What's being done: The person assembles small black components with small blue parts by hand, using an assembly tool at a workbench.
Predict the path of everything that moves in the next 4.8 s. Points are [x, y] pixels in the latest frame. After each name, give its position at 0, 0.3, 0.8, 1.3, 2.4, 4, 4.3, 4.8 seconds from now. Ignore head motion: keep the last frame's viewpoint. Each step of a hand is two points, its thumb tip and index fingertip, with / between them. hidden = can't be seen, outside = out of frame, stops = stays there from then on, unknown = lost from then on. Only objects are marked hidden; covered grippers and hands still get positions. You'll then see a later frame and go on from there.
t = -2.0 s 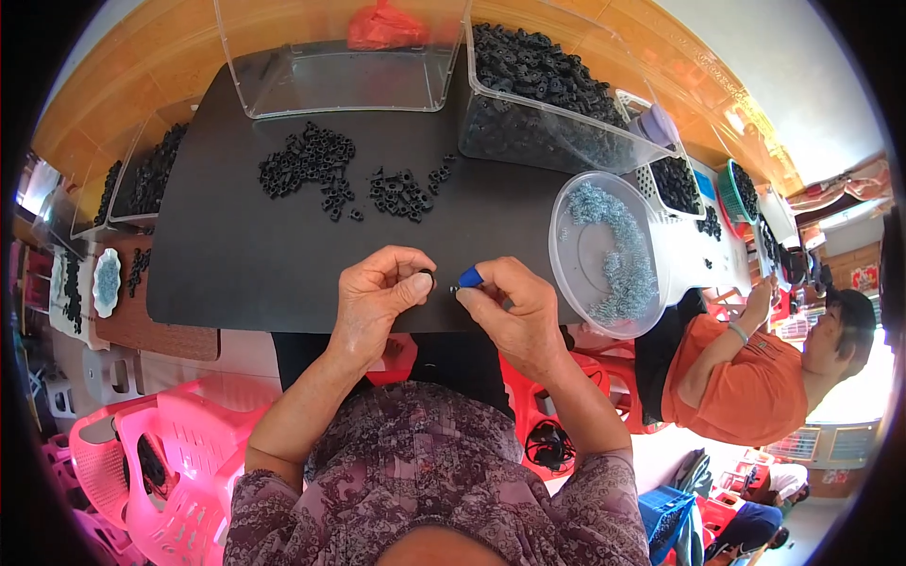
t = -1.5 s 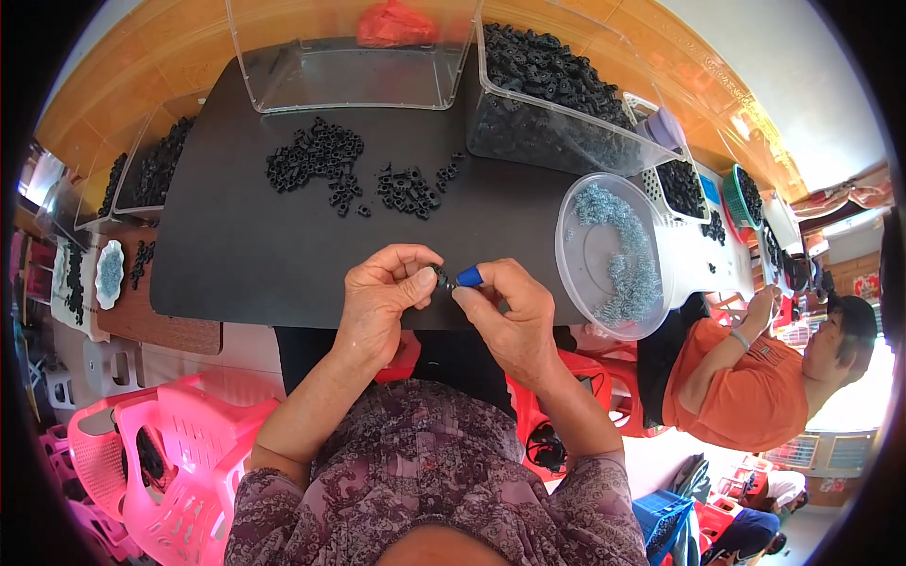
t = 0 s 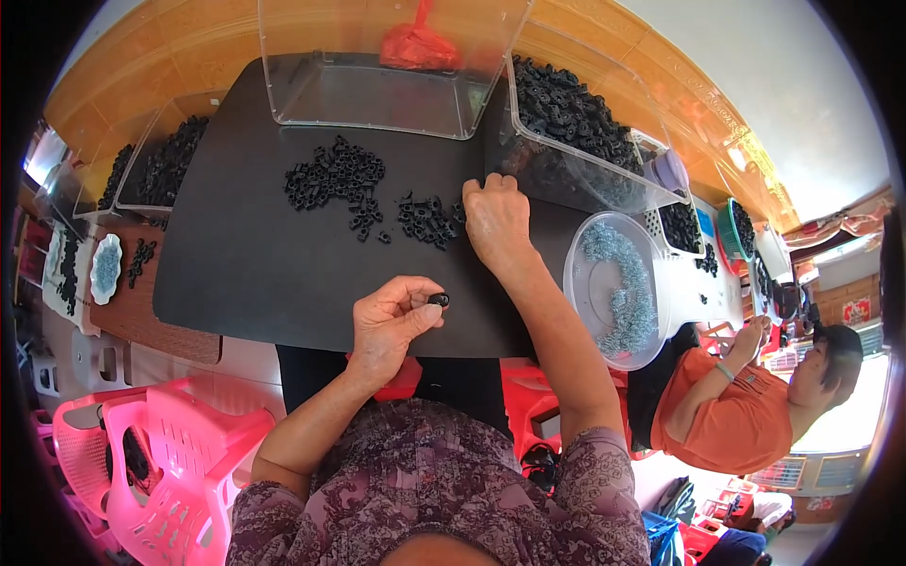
right hand: [479, 207]/[479, 193] [474, 231]/[481, 226] [483, 255]/[488, 250] [474, 271]/[487, 271] [465, 306]/[460, 298] [459, 313]/[468, 311] [462, 313]/[461, 295] [495, 318]/[498, 310]

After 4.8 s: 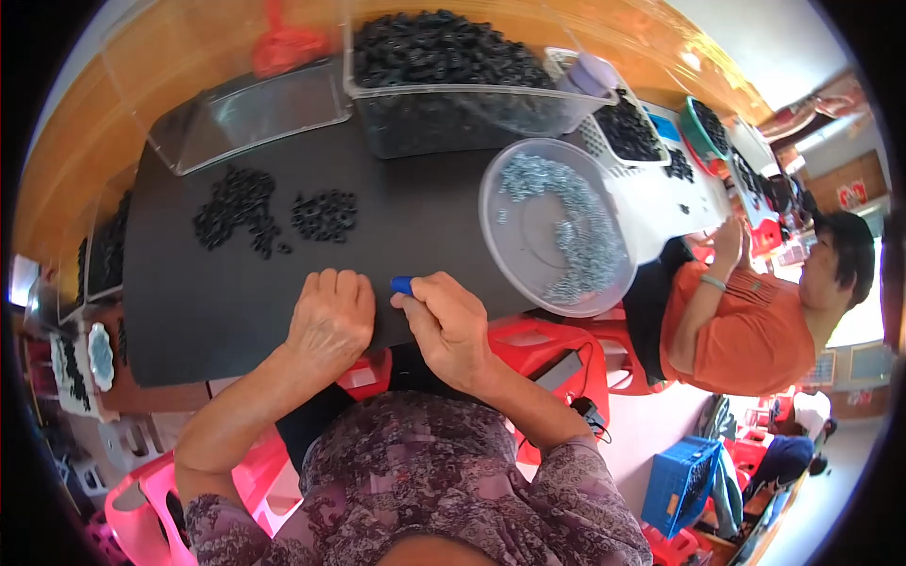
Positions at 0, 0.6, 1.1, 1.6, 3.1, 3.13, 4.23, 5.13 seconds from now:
left hand: [357, 311]/[355, 298] [354, 307]/[357, 286] [378, 34]/[401, 8] [494, 242]/[509, 220] [360, 277]/[362, 266] [360, 278]/[360, 267] [352, 274]/[349, 275] [344, 259]/[351, 273]
right hand: [412, 296]/[408, 287] [513, 219]/[511, 209] [512, 227]/[524, 224] [517, 237]/[523, 240] [371, 271]/[373, 266] [371, 272]/[372, 267] [361, 270]/[365, 263] [351, 271]/[361, 264]

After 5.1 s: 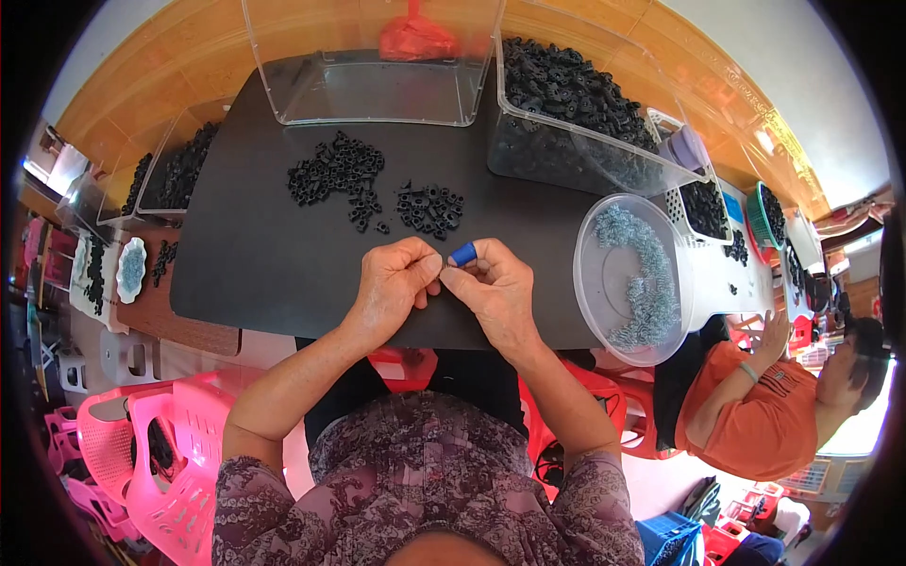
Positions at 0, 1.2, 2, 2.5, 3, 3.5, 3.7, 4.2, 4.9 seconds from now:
black plastic housing: hidden hidden hidden [435, 190] [417, 269] [421, 292] [420, 292] [417, 293] [412, 294]
small bluish metal spring: hidden hidden [464, 263] [466, 261] [457, 271] [433, 293] [431, 291] hidden hidden
left hand: [440, 256]/[441, 271] [439, 262]/[442, 273] [427, 197]/[421, 186] [425, 201]/[431, 182] [414, 264]/[418, 250] [412, 285]/[417, 275] [412, 289]/[416, 276] [420, 299]/[425, 287] [410, 294]/[417, 284]
right hand: [445, 269]/[455, 265] [454, 277]/[456, 266] [474, 272]/[475, 269] [475, 269]/[476, 266] [468, 282]/[469, 275] [444, 298]/[442, 292] [444, 298]/[443, 293] [437, 319]/[429, 296] [431, 301]/[434, 289]

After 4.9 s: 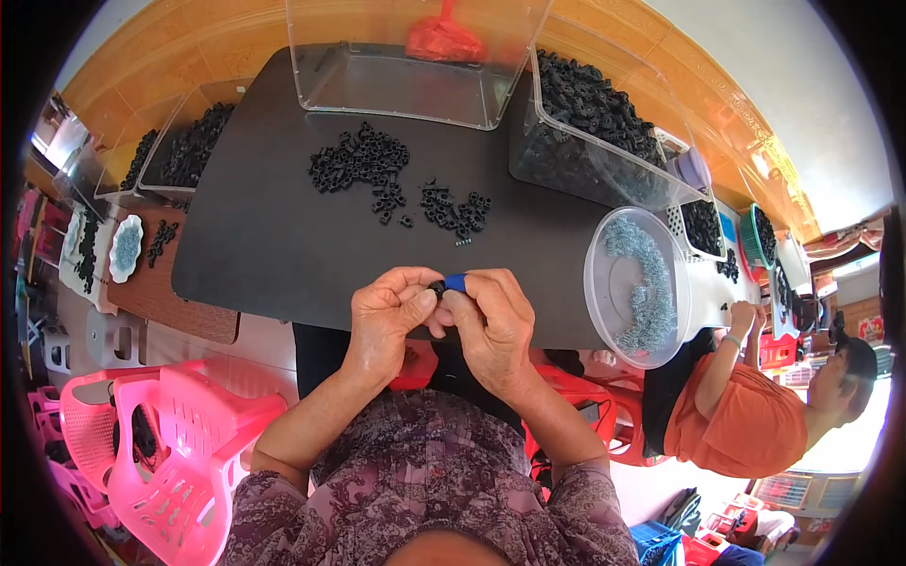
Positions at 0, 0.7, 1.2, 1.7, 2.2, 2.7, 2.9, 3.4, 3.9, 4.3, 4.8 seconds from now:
black plastic housing: [436, 289] [407, 228] [406, 238] [409, 249] [417, 262] [434, 274] [433, 280] [441, 292] [443, 299] [439, 302] [438, 307]
small black plastic insert: hidden hidden hidden hidden [441, 264] [444, 279] [446, 281] [453, 287] [459, 294] [450, 299] [450, 301]
left hand: [434, 288]/[440, 279] [406, 235]/[408, 227] [403, 243]/[406, 234] [407, 253]/[410, 242] [416, 264]/[419, 255] [430, 278]/[434, 268] [429, 284]/[432, 273] [436, 294]/[440, 283] [440, 303]/[445, 285] [441, 307]/[446, 287] [441, 311]/[447, 298]
right hand: [455, 296]/[460, 284] [486, 234]/[490, 223] [463, 214]/[467, 209] [460, 213]/[465, 207] [447, 271]/[452, 256] [447, 289]/[452, 274] [447, 295]/[452, 281] [466, 297]/[466, 288] [470, 301]/[471, 286] [465, 304]/[462, 291] [459, 304]/[464, 301]

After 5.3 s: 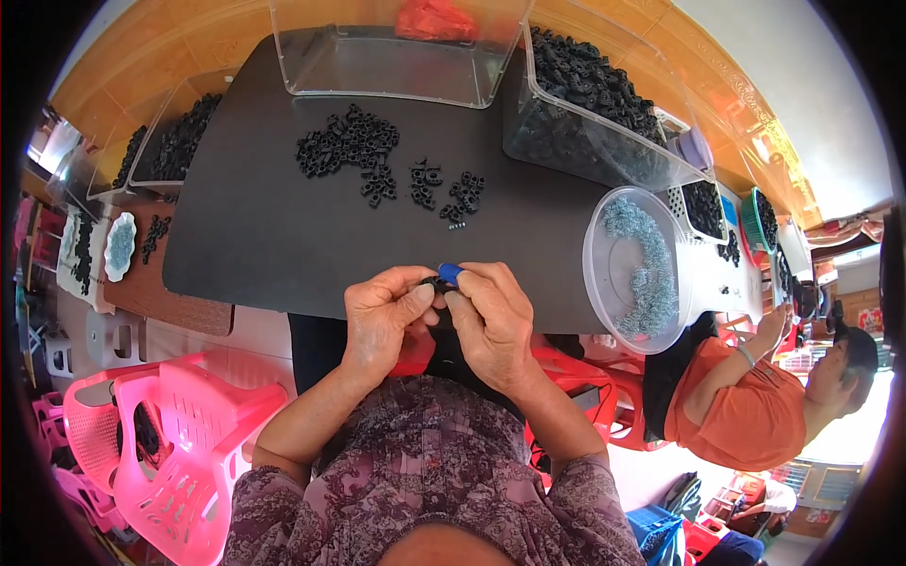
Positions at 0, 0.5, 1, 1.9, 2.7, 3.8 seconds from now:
left hand: [430, 285]/[436, 274] [426, 273]/[435, 268] [428, 273]/[433, 264] [544, 53]/[559, 25] [435, 174]/[435, 172] [406, 250]/[409, 240]
right hand: [457, 291]/[456, 270] [440, 290]/[453, 254] [439, 286]/[444, 262] [472, 265]/[480, 249] [472, 268]/[478, 257] [470, 236]/[472, 236]

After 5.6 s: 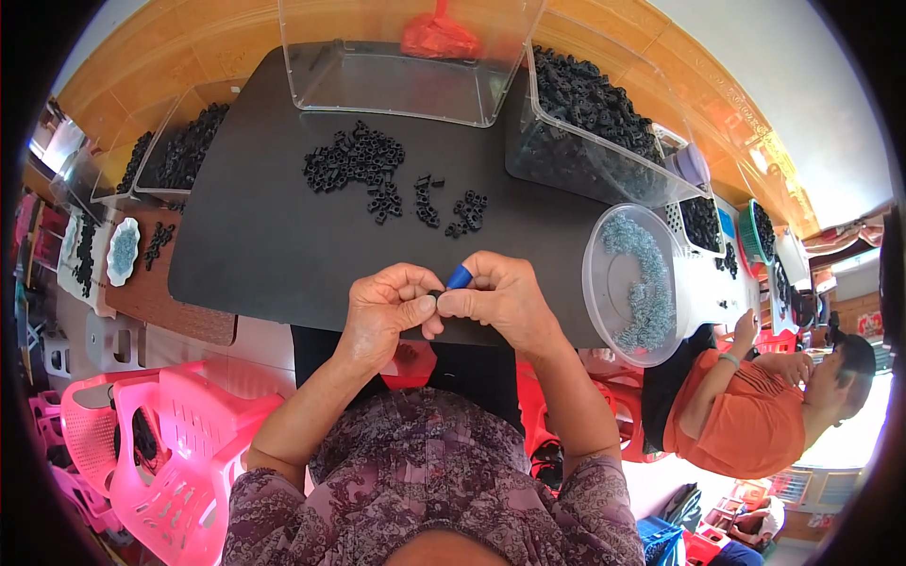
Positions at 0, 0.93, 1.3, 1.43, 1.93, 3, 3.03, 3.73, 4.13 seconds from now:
black plastic housing: [433, 296] [429, 280] [427, 273] [431, 279] [427, 284] [422, 285] [423, 286] [419, 271] hidden
right hand: [444, 294]/[457, 294] [451, 187]/[454, 177] [458, 266]/[455, 250] [453, 276]/[447, 263] [446, 280]/[444, 271] [442, 290]/[446, 282] [442, 291]/[447, 282] [459, 286]/[456, 261] [492, 286]/[493, 272]

